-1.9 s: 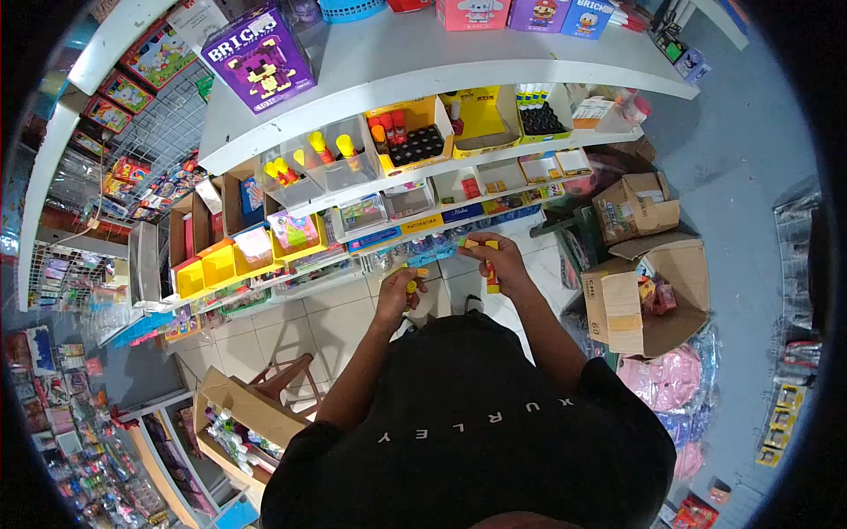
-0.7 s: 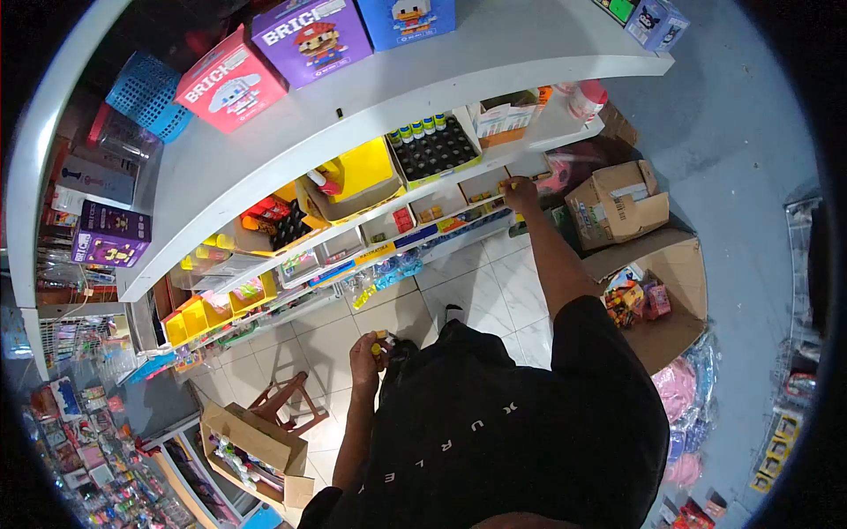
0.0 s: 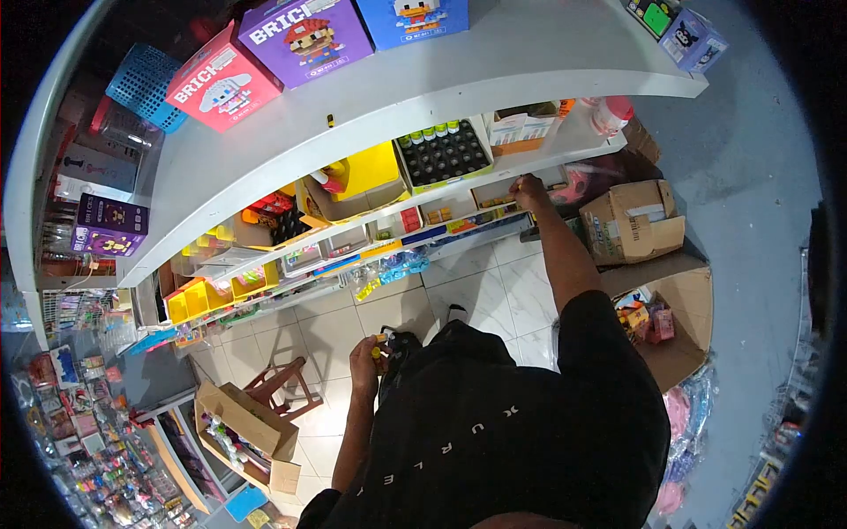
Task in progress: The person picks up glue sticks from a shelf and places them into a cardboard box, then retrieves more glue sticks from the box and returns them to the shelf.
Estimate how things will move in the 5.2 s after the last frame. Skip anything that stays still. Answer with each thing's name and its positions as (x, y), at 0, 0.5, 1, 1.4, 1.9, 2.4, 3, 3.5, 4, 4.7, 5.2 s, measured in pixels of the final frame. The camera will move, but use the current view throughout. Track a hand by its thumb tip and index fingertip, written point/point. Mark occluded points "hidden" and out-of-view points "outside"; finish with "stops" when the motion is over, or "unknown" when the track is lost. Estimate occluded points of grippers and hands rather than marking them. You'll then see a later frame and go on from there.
small yellow and red glue stick: (377, 353) (380, 355) (380, 354) (377, 352) (378, 353) (382, 349) (382, 350) (380, 353) (382, 356) (381, 357) (376, 336)
small yellow battery pack: (381, 339) (385, 342) (386, 341) (383, 338) (382, 338) (387, 336) (388, 335) (386, 339) (388, 340) (387, 342) (380, 318)
left hand: (369, 337)/(383, 339) (374, 340)/(387, 343) (374, 339)/(387, 342) (371, 337)/(385, 340) (371, 338)/(384, 339) (376, 333)/(389, 337) (377, 334)/(389, 338) (375, 337)/(388, 341) (378, 340)/(390, 343) (377, 341)/(389, 344) (369, 320)/(382, 321)
right hand: (512, 195)/(513, 193) (508, 195)/(509, 193) (508, 197)/(507, 194) (507, 199)/(507, 192) (505, 195)/(508, 194) (513, 169)/(509, 173) (509, 190)/(510, 178) (513, 202)/(512, 199) (515, 201)/(512, 191) (516, 196)/(510, 189) (464, 232)/(460, 215)

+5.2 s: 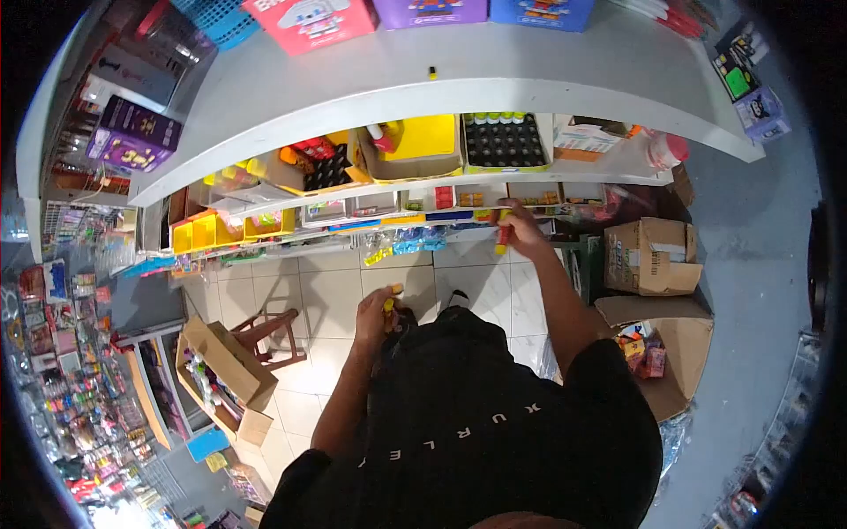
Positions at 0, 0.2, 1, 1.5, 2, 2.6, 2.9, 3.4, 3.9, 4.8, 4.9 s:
large red glue stick with yellow cap: (503, 235) (471, 248) (344, 230) (259, 211) (210, 202) (215, 184) (241, 169) (244, 167) (253, 164) (241, 171) (242, 172)
small yellow and red glue stick: (389, 305) (396, 291) (316, 300) hidden hidden hidden hidden hidden hidden hidden hidden
small yellow battery pack: (397, 288) (406, 274) (322, 286) (277, 274) (227, 259) (231, 242) stops
left hand: (386, 288)/(398, 292) (395, 272)/(406, 279) (311, 286)/(324, 291) (259, 269)/(262, 268) (230, 259)/(229, 252) (232, 243)/(234, 236) stops
right hand: (498, 222)/(498, 204) (471, 243)/(469, 217) (359, 235)/(357, 221) (252, 209)/(257, 197) (201, 212)/(208, 200) (202, 193)/(204, 181) (221, 167)/(224, 151) (223, 155)/(220, 134) (236, 155)/(240, 144) (216, 156)/(219, 138) (218, 154)/(220, 135)

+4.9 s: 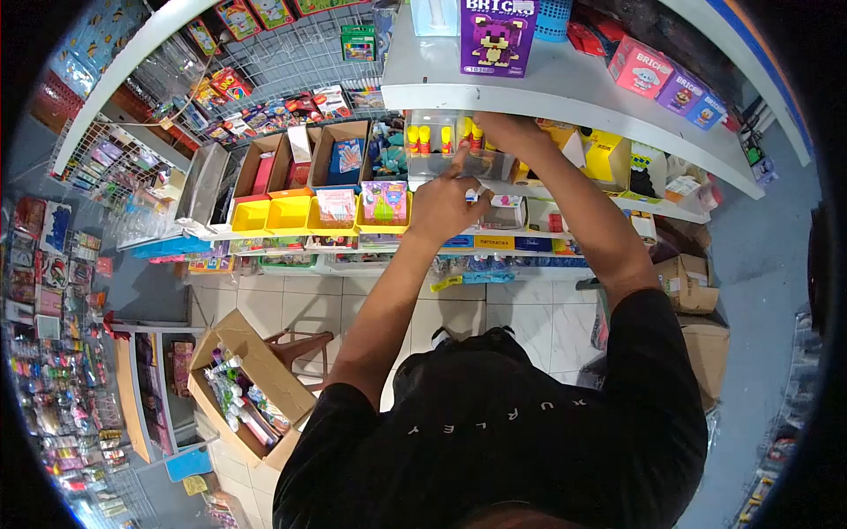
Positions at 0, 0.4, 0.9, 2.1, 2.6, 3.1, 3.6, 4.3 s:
small yellow and red glue stick: hidden hidden hidden hidden (529, 330) (528, 305) (545, 269) (485, 179)
small yellow battery pack: (472, 196) (476, 204) (516, 300) (583, 221) hidden hidden hidden hidden
left hand: (485, 197)/(475, 192) (490, 202)/(490, 197) (510, 300)/(507, 302) (546, 306)/(544, 313) (543, 310)/(544, 316) (525, 281)/(543, 281) (544, 255)/(552, 252) (448, 203)/(439, 186)
right hand: (484, 109)/(482, 95) (496, 142)/(488, 129) (518, 298)/(515, 296) (584, 215)/(583, 209) (572, 215)/(569, 202) (574, 219)/(573, 213) (572, 274)/(565, 268) (501, 185)/(499, 163)

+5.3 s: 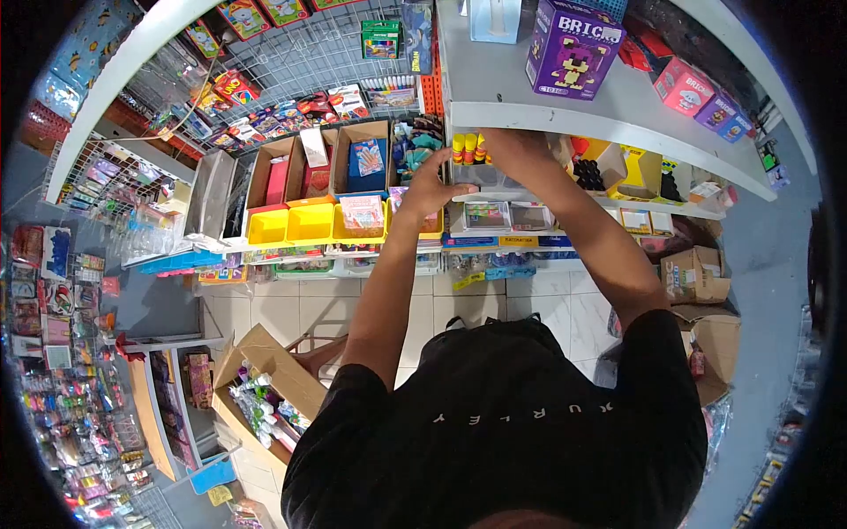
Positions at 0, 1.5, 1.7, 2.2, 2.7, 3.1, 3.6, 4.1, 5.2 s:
left hand: (475, 191)/(458, 151) (473, 191)/(458, 154) (475, 191)/(462, 154) (468, 240)/(441, 215) (601, 378)/(600, 360) (630, 386)/(626, 375) (594, 316)/(585, 311) (577, 315)/(577, 316) (620, 355)/(611, 350)
right hand: (490, 126)/(480, 105) (492, 142)/(488, 128) (518, 200)/(519, 191) (567, 376)/(572, 379) (585, 385)/(586, 383) (615, 394)/(611, 394) (644, 366)/(641, 367) (705, 334)/(702, 334) (688, 345)/(683, 343)

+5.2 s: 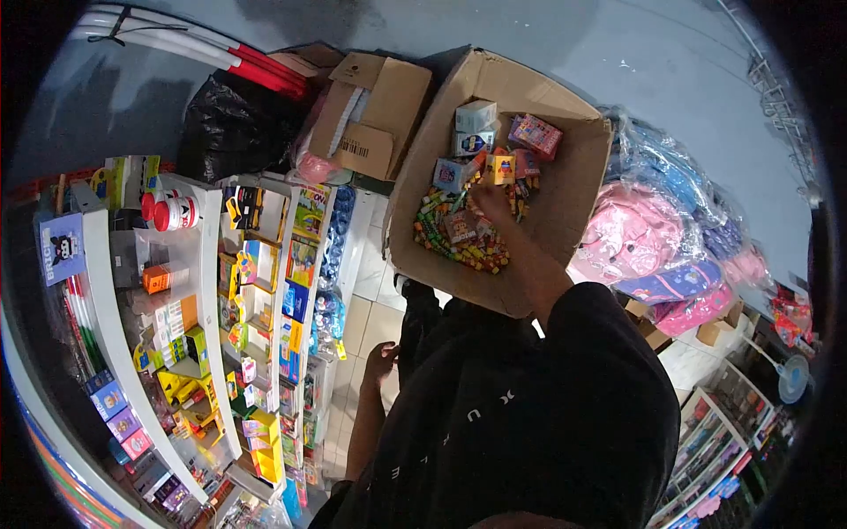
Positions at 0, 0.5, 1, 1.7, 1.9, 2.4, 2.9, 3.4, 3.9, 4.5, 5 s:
small pink printed carton: (461, 227) (453, 222) (508, 120) stops
left hand: (398, 347)/(394, 344) (395, 350)/(391, 348) (396, 347)/(392, 344) (397, 369)/(393, 367) (395, 360)/(392, 358) (397, 359)/(393, 356) (401, 343)/(397, 338) (444, 272)/(443, 262) (439, 252)/(436, 248) (439, 258)/(434, 253) (428, 255)/(423, 248)
right hand: (469, 187)/(468, 188) (452, 235)/(452, 207) (460, 217)/(463, 219) (449, 213)/(452, 210) (460, 214)/(460, 213) (469, 207)/(469, 211) (458, 191)/(465, 185) (469, 207)/(475, 195) (455, 207)/(459, 200) (452, 207)/(451, 195) (458, 235)/(463, 217)

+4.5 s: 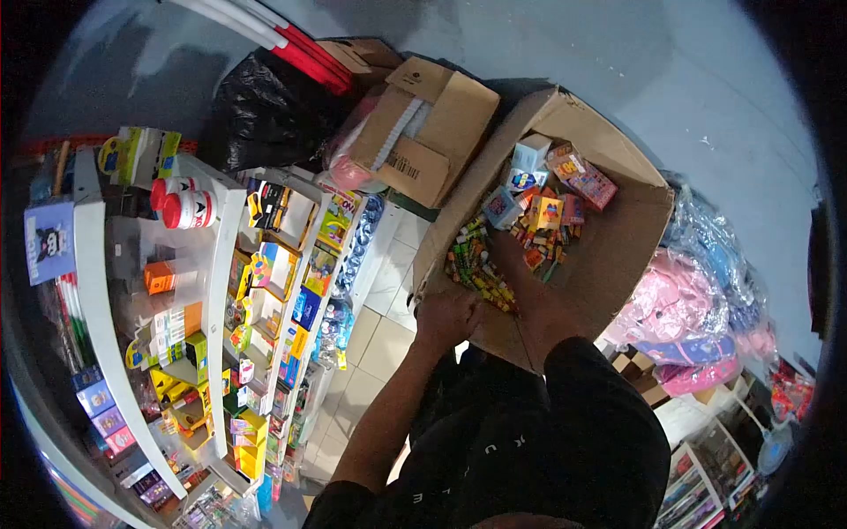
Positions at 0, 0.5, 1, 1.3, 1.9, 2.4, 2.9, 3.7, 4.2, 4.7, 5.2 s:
mint green pen-like stick: hidden hidden (373, 409) (326, 460) (328, 498) (280, 479) (218, 425) (126, 353) hidden hidden hidden
red glue stick with red cap: hidden hidden hidden (355, 468) (334, 502) (317, 496) (291, 474) (259, 442) (247, 449) (232, 463) (236, 469)
bunch of green and black batteries: hidden hidden (367, 393) (338, 442) (348, 500) (331, 505) hidden hidden hidden (239, 469) (234, 474)
left hand: (481, 308)/(475, 301) (475, 308)/(469, 298) (349, 372)/(375, 374) (320, 434)/(326, 435) (331, 496)/(335, 491) (315, 500)/(319, 495) (288, 478)/(291, 474) (255, 445)/(259, 439) (243, 451)/(247, 447) (234, 468)/(233, 458) (230, 470)/(229, 466)
right hand: (492, 244)/(492, 231) (498, 280)/(506, 261) (373, 418)/(358, 396) (328, 470)/(330, 456) (304, 492)/(317, 496) (265, 472)/(267, 474) (228, 439)/(220, 418) (131, 357)/(120, 349) (143, 393)/(134, 389) (227, 462)/(222, 453) (239, 471)/(238, 466)

